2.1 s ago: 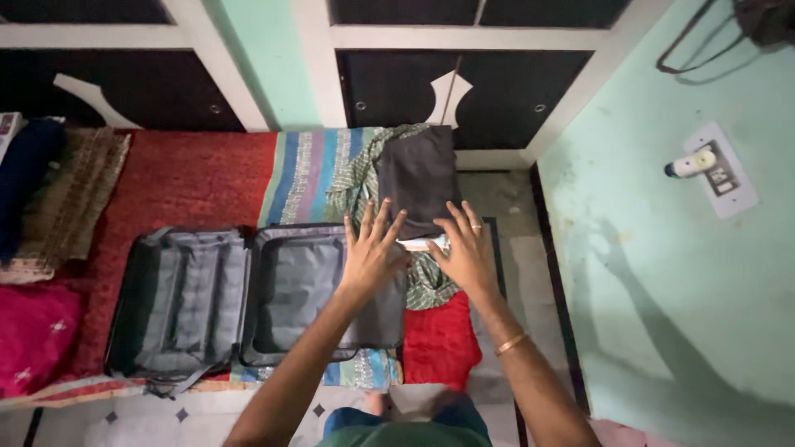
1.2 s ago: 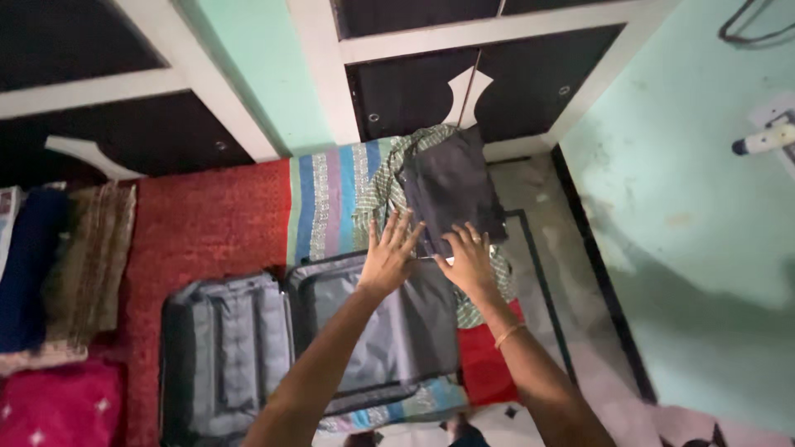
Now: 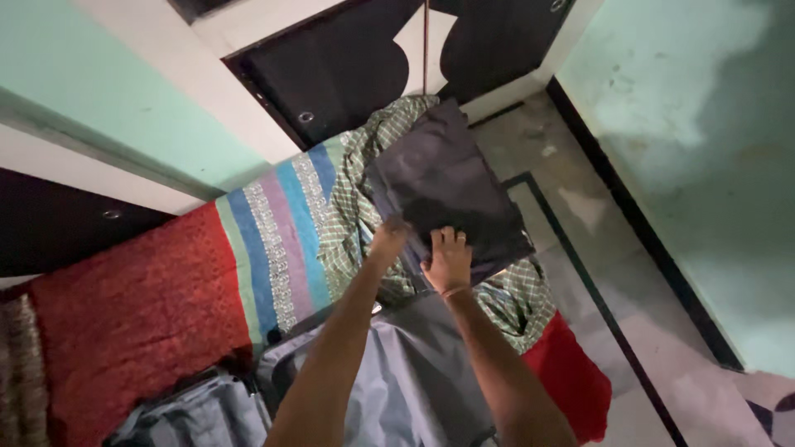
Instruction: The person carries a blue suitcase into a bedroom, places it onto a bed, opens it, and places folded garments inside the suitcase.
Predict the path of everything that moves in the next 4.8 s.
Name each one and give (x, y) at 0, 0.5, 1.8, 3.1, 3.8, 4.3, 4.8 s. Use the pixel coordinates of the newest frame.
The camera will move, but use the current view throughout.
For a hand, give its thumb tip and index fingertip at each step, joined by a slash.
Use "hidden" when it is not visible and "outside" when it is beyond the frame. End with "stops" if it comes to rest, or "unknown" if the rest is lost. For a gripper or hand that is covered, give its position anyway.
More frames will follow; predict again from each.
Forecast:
folded charcoal trousers: (447, 192) (447, 195) (319, 259) (247, 297) stops
left hand: (407, 229)/(403, 218) (412, 209)/(406, 208) (267, 264)/(275, 258) (217, 337)/(211, 332) (317, 283)/(319, 271) (405, 243)/(407, 233) (435, 244)/(435, 240)
right hand: (427, 261)/(434, 238) (440, 260)/(444, 242) (362, 257)/(373, 249) (320, 290)/(332, 282) (421, 267)/(428, 258) (447, 291)/(437, 248) (453, 267)/(435, 264)

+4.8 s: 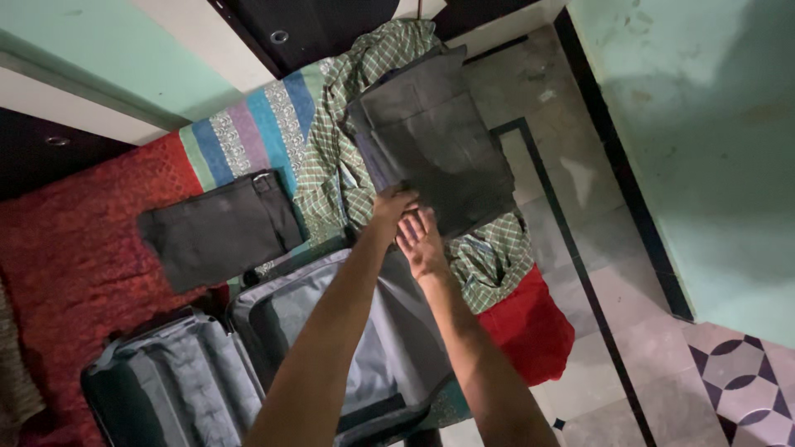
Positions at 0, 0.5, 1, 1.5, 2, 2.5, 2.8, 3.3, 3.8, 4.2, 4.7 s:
folded olive-grey trousers: (437, 147) (436, 143) (432, 163) (388, 185) (259, 242) (201, 227) (215, 219) (217, 227) stops
left hand: (417, 189)/(417, 184) (406, 184)/(410, 181) (409, 171)/(397, 168) (348, 193)/(349, 185) (210, 252)/(217, 249) (152, 249)/(159, 248) (198, 269)/(192, 268) (203, 262)/(203, 252) (317, 217)/(319, 207) (370, 210)/(369, 199) (420, 204)/(425, 203)
right hand: (435, 214)/(416, 209) (440, 190)/(426, 190) (453, 218)/(447, 215) (413, 207)/(415, 198) (293, 226)/(298, 226) (223, 213)/(245, 204) (271, 233)/(283, 230) (312, 233)/(318, 224) (422, 218)/(417, 211) (445, 207)/(434, 211) (450, 215)/(449, 220)

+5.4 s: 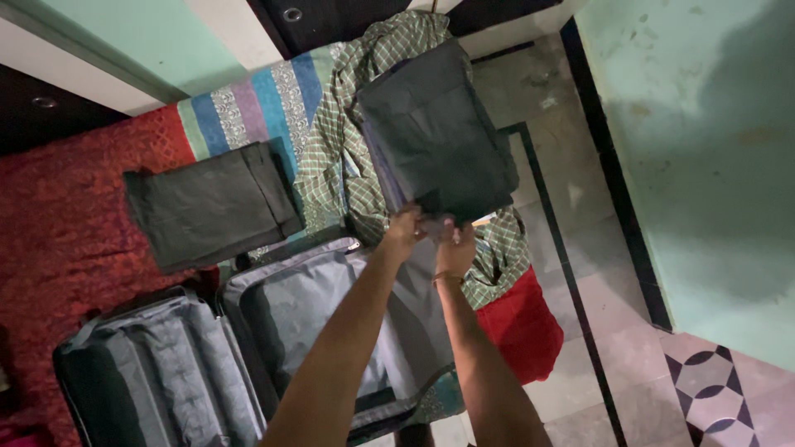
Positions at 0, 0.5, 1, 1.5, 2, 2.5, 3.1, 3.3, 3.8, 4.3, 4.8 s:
folded dark green trousers: (440, 133) (440, 133) (439, 133) (439, 154) (423, 162) (339, 200) (211, 200) stops
left hand: (420, 205)/(424, 198) (404, 187)/(412, 189) (398, 180)/(407, 181) (411, 170)/(401, 173) (394, 184)/(393, 180) (282, 214)/(283, 218) (145, 242)/(157, 243) (159, 267)/(162, 264) (207, 250)/(210, 247) (350, 221)/(354, 213) (422, 214)/(419, 184)
right hand: (442, 225)/(454, 227) (427, 227)/(430, 214) (423, 217)/(430, 201) (411, 244)/(407, 240) (452, 199)/(458, 191) (380, 203)/(387, 198) (244, 208)/(253, 195) (284, 232)/(292, 228) (340, 231)/(347, 220) (416, 245)/(412, 226) (433, 195)/(430, 178)

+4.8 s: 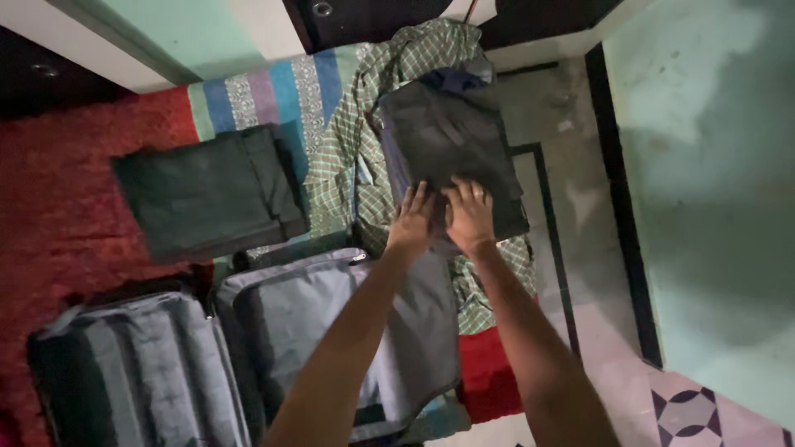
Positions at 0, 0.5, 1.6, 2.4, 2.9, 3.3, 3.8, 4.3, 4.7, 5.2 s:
folded dark brown-grey trousers: (453, 161) (451, 158) (451, 160) (446, 157) (449, 158) (461, 158) (449, 158) (370, 203) (255, 224) (199, 176)
left hand: (432, 224)/(432, 193) (433, 228)/(443, 193) (437, 209)/(442, 189) (423, 206)/(416, 199) (426, 204)/(426, 199) (447, 189)/(444, 188) (417, 177)/(423, 174) (293, 199)/(301, 195) (183, 232)/(191, 235) (124, 219)/(130, 215)
right hand: (446, 207)/(446, 190) (480, 114)/(493, 67) (446, 158)/(440, 152) (492, 148)/(460, 150) (507, 152)/(504, 143) (442, 230)/(416, 231) (471, 208)/(468, 197) (386, 226)/(398, 211) (300, 219)/(306, 218) (249, 186)/(263, 177)

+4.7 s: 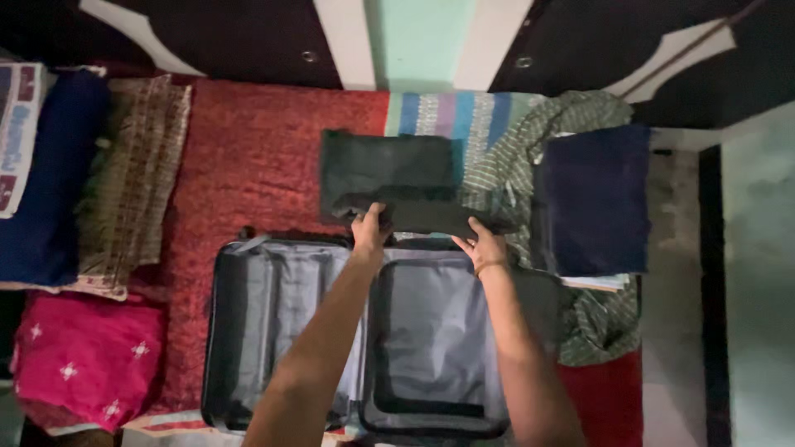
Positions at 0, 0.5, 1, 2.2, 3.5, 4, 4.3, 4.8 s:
folded dark brown-grey trousers: (422, 215) (393, 166) (391, 169) (391, 169) (391, 169) (391, 169) hidden hidden
folded navy trousers: (596, 201) (596, 201) (596, 201) (603, 195) (503, 227) (407, 189) (398, 170) (397, 167)
left hand: (380, 203)/(378, 208) (343, 181)/(343, 180) (364, 208)/(364, 211) (564, 229)/(555, 225) (467, 213)/(467, 212) (359, 184)/(365, 189) (353, 198)/(348, 194) (449, 212)/(447, 215)
right hand: (471, 219)/(470, 220) (439, 183)/(444, 180) (483, 237)/(485, 232) (573, 261)/(554, 258) (547, 252)/(555, 247) (455, 190)/(464, 185) (460, 210)/(466, 212) (538, 255)/(537, 252)

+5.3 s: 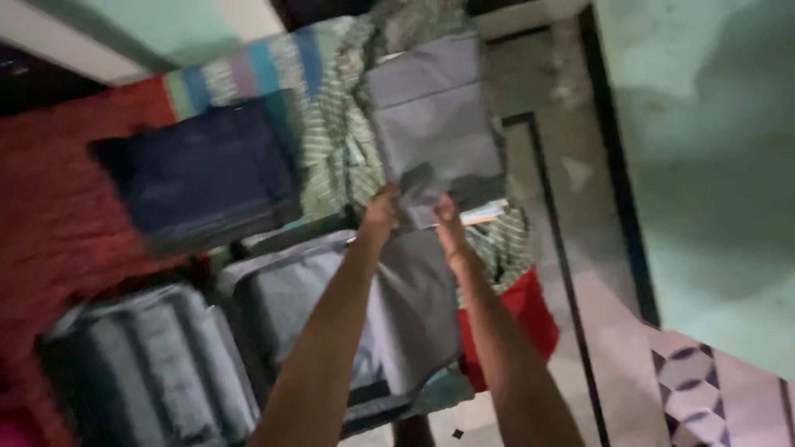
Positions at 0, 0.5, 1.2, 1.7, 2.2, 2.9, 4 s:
folded light grey trousers: (437, 127) (431, 135) (431, 153) (356, 206) (240, 234) (186, 176) (186, 176)
left hand: (398, 186)/(404, 177) (410, 184)/(395, 178) (420, 194)/(423, 204) (272, 199)/(313, 192) (176, 246)/(181, 246) (153, 252)/(154, 249) (398, 190)/(400, 192)
right hand: (430, 207)/(438, 192) (410, 226)/(404, 226) (446, 196)/(431, 198) (386, 240)/(390, 224) (278, 229)/(295, 220) (304, 236)/(314, 226) (446, 228)/(444, 223)

